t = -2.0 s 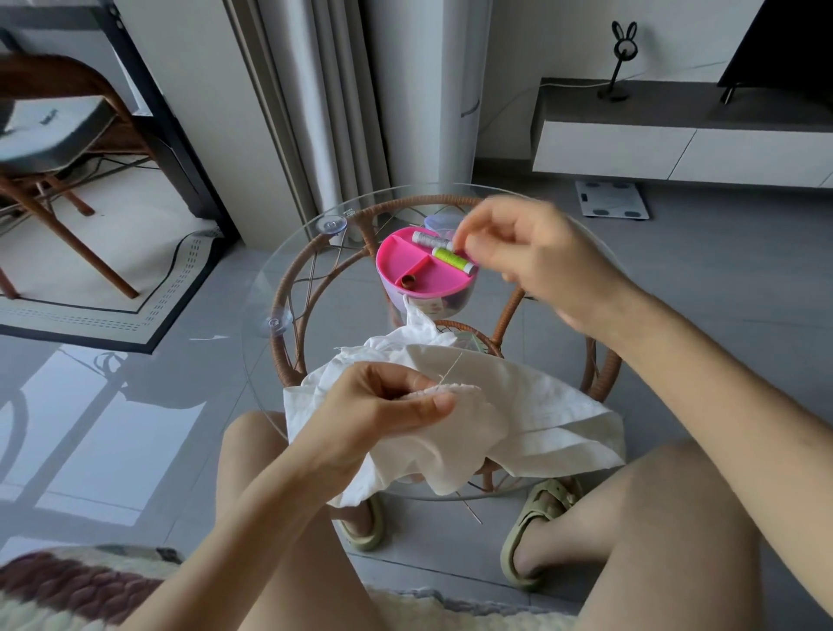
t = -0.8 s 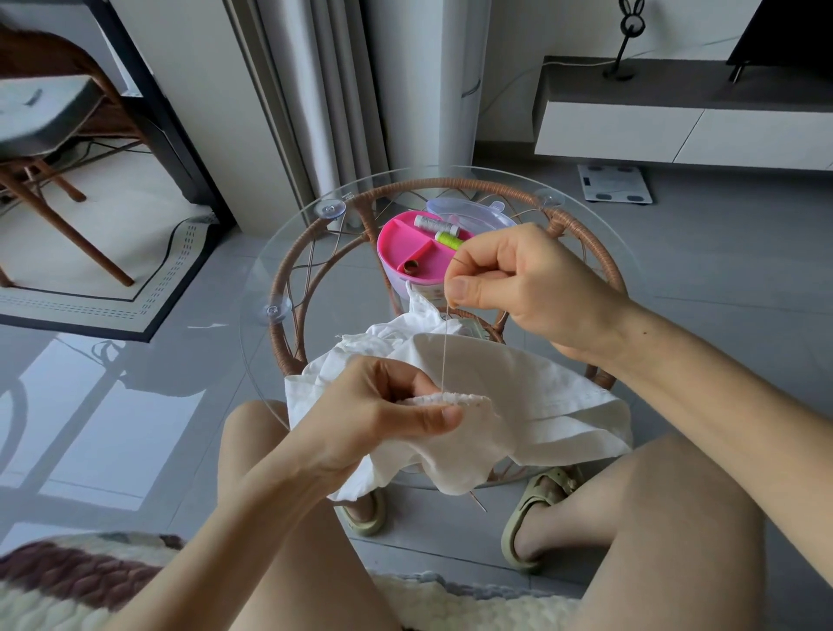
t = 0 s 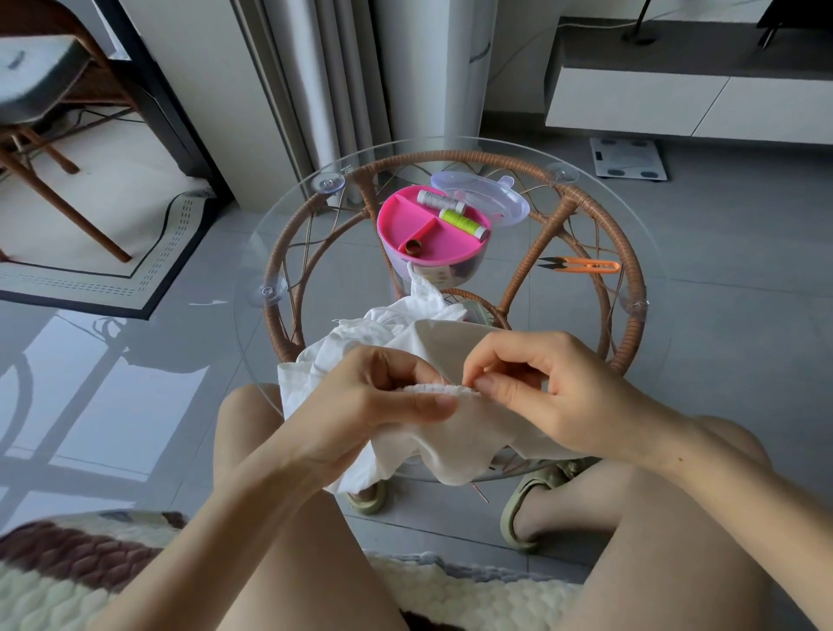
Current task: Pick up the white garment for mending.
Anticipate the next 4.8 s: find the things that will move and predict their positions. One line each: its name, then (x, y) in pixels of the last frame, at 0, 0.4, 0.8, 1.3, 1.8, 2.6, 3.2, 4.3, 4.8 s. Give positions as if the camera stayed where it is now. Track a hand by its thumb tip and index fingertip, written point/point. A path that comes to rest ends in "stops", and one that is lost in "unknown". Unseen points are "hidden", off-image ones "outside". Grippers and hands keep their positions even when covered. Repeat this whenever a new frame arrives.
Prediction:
white garment: (453, 429) (455, 424) (455, 424) (450, 418) (445, 409) (454, 408) (454, 410) (472, 416) (466, 430)
sewing needle with white thread: (466, 386) (469, 387) (467, 386) (469, 377) (465, 332) (600, 261) (485, 326) (524, 196) (474, 361)
left hand: (457, 412)/(456, 415) (450, 410)/(454, 413) (455, 408)/(461, 414) (458, 390)/(462, 404) (472, 347)/(479, 363) (443, 321)/(443, 325) (472, 317)/(471, 319) (506, 388)/(481, 397) (493, 400)/(480, 404)
right hand: (472, 377)/(457, 388) (473, 379)/(462, 391) (471, 377)/(461, 391) (478, 387)/(466, 387) (468, 366)/(457, 342) (564, 296)/(558, 303) (482, 335)/(479, 352) (523, 188)/(509, 199) (465, 359)/(472, 368)

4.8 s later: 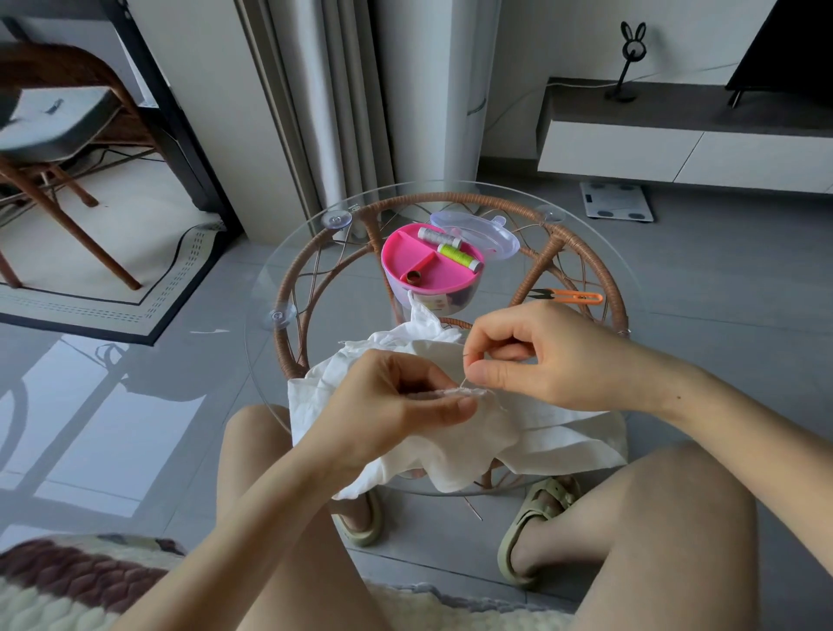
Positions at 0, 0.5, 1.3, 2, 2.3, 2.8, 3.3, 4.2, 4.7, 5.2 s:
white garment: (458, 435) (453, 437) (455, 424) (457, 425) (457, 428) (450, 422) (452, 414) stops
sewing needle with white thread: (466, 375) (457, 348) (470, 381) (469, 387) (469, 387) (469, 375) (465, 353) (532, 325) (490, 331) (469, 347)
left hand: (482, 408)/(471, 413) (489, 414)/(466, 417) (459, 408)/(459, 410) (459, 409)/(461, 412) (462, 414)/(462, 414) (463, 397)/(468, 404) (482, 376)/(480, 377) (465, 355)/(468, 359) (468, 332)/(464, 339) (459, 332)/(460, 343)
right hand: (458, 373)/(464, 381) (456, 342)/(459, 351) (478, 366)/(466, 377) (471, 377)/(461, 390) (470, 380)/(463, 391) (471, 382)/(462, 387) (479, 380)/(465, 357) (544, 324)/(531, 329) (489, 327)/(477, 330) (472, 350)/(463, 363)

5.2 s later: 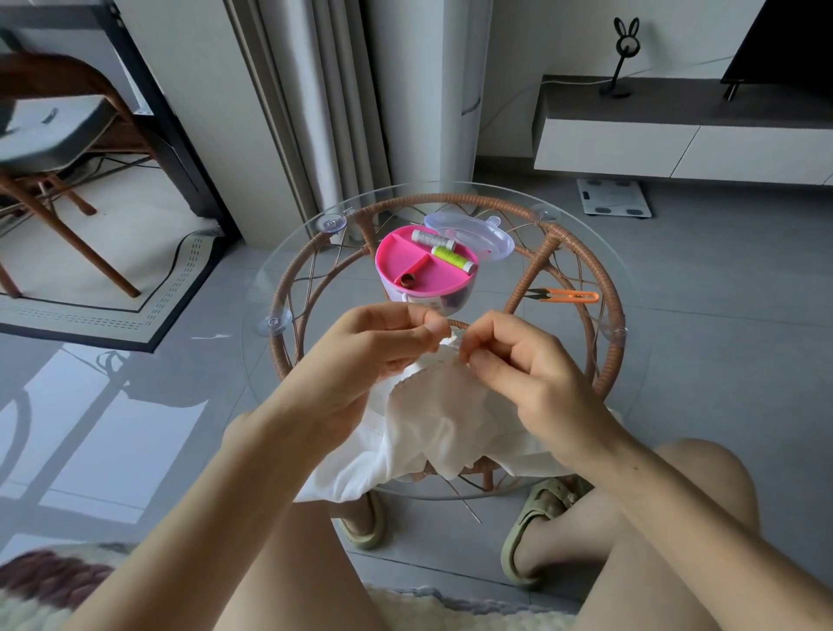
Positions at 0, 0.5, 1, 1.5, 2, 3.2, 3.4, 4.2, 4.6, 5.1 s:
white garment: (440, 416) (450, 434) (459, 443) (451, 445) (450, 445) (448, 433) (446, 434) (445, 417) stops
sewing needle with white thread: (461, 351) (474, 315) (547, 154) (463, 385) (459, 346) (473, 388) (470, 387) (468, 354) (461, 351) (493, 334)
left hand: (451, 336)/(452, 347) (500, 393)/(474, 388) (485, 427)/(478, 427) (474, 428)/(470, 428) (469, 427)/(464, 425) (453, 412)/(457, 415) (458, 413)/(459, 416) (468, 367)/(474, 371) (467, 359)/(478, 363) (449, 348)/(451, 352)
right hand: (465, 353)/(455, 367) (471, 315)/(462, 325) (536, 188)/(522, 196) (458, 380)/(469, 388) (454, 352)/(448, 339) (472, 384)/(470, 396) (469, 385)/(468, 401) (476, 370)/(461, 354) (468, 358)/(449, 346) (489, 338)/(475, 330)

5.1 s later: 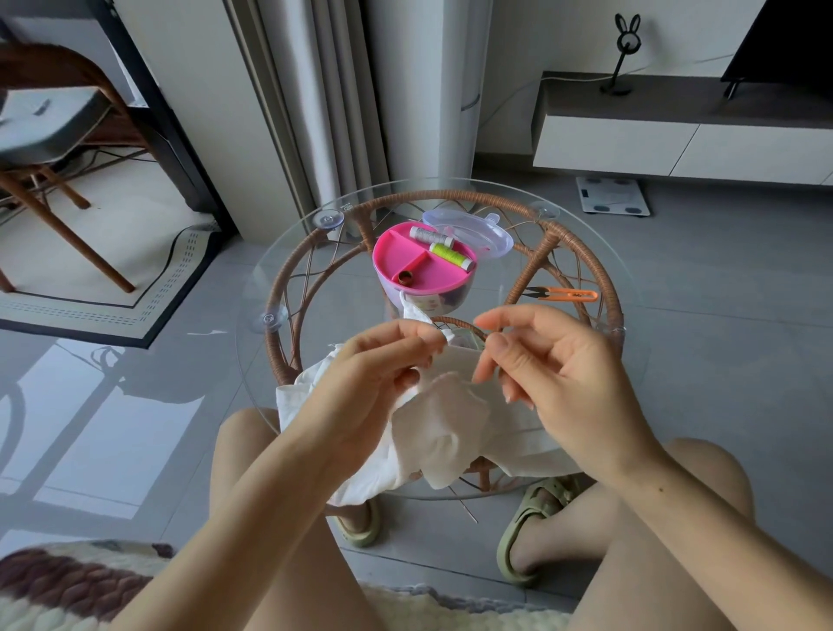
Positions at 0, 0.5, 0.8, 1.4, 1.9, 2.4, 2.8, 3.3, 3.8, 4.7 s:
white garment: (437, 419) (442, 420) (443, 419) (456, 423) (459, 436) (457, 431) (444, 429) (443, 427) (443, 427) (439, 415)
sewing needle with white thread: (492, 333) (471, 374) (501, 305) (561, 207) (488, 139) (489, 245) (468, 383) (472, 387) (467, 386) (454, 359)
left hand: (446, 346)/(449, 351) (463, 350)/(460, 353) (467, 352)/(467, 354) (497, 394)/(479, 398) (494, 403)/(481, 408) (492, 422)/(470, 415) (457, 407)/(460, 411) (454, 405)/(457, 408) (460, 403)/(472, 409) (479, 376)/(475, 382)
right hand: (487, 337)/(473, 328) (471, 366)/(457, 372) (478, 338)/(476, 336) (536, 235)/(504, 258) (481, 162)/(468, 196) (490, 243)/(474, 256) (487, 367)/(466, 372) (483, 371)/(463, 379) (480, 375)/(459, 387) (464, 380)/(449, 352)

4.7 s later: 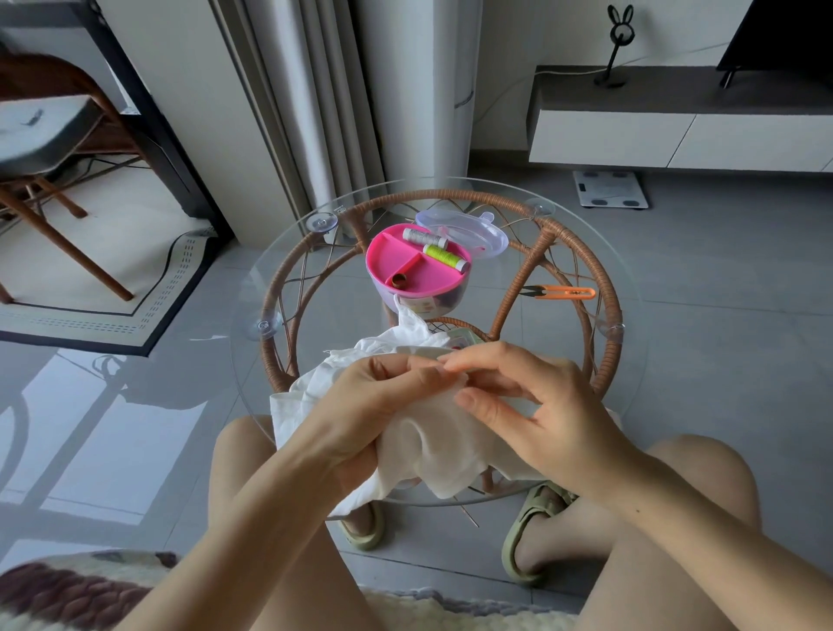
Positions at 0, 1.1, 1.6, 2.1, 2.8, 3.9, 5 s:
sewing needle with white thread: (445, 366) (428, 366) (466, 371) (460, 385) (493, 355) (499, 392) (458, 385)
left hand: (471, 383)/(468, 389) (447, 350)/(460, 356) (455, 364)/(451, 382) (463, 382)/(467, 389) (460, 345)/(461, 364) (456, 373)/(468, 348) (450, 385)/(445, 395)
right hand: (457, 388)/(440, 359) (449, 364)/(436, 362) (479, 365)/(473, 362) (462, 395)/(459, 390) (490, 355)/(481, 361) (492, 384)/(480, 387) (469, 378)/(460, 382)

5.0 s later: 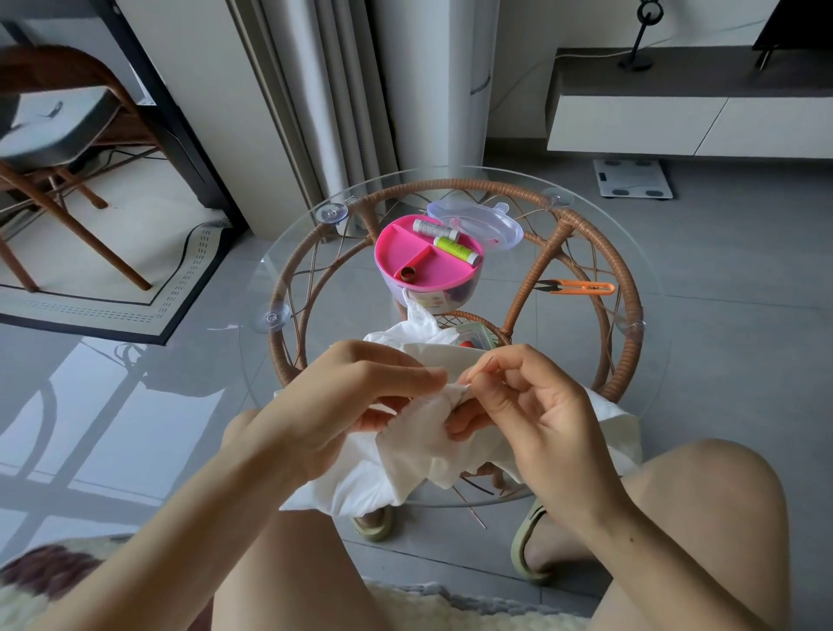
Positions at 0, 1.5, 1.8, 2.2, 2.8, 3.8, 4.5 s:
sewing needle with white thread: (465, 386) (490, 322) (469, 337) (472, 332) (482, 319) (482, 297) (452, 345)
left hand: (455, 387)/(452, 397) (426, 340)/(435, 350) (426, 338)/(434, 352) (408, 325)/(417, 344) (459, 369)/(463, 365) (454, 320)/(450, 321) (441, 325)/(444, 333)
right hand: (476, 379)/(467, 383) (479, 339)/(472, 360) (424, 358)/(410, 358) (417, 352)/(420, 362) (441, 344)/(438, 358) (470, 318)/(446, 293) (455, 355)/(438, 367)

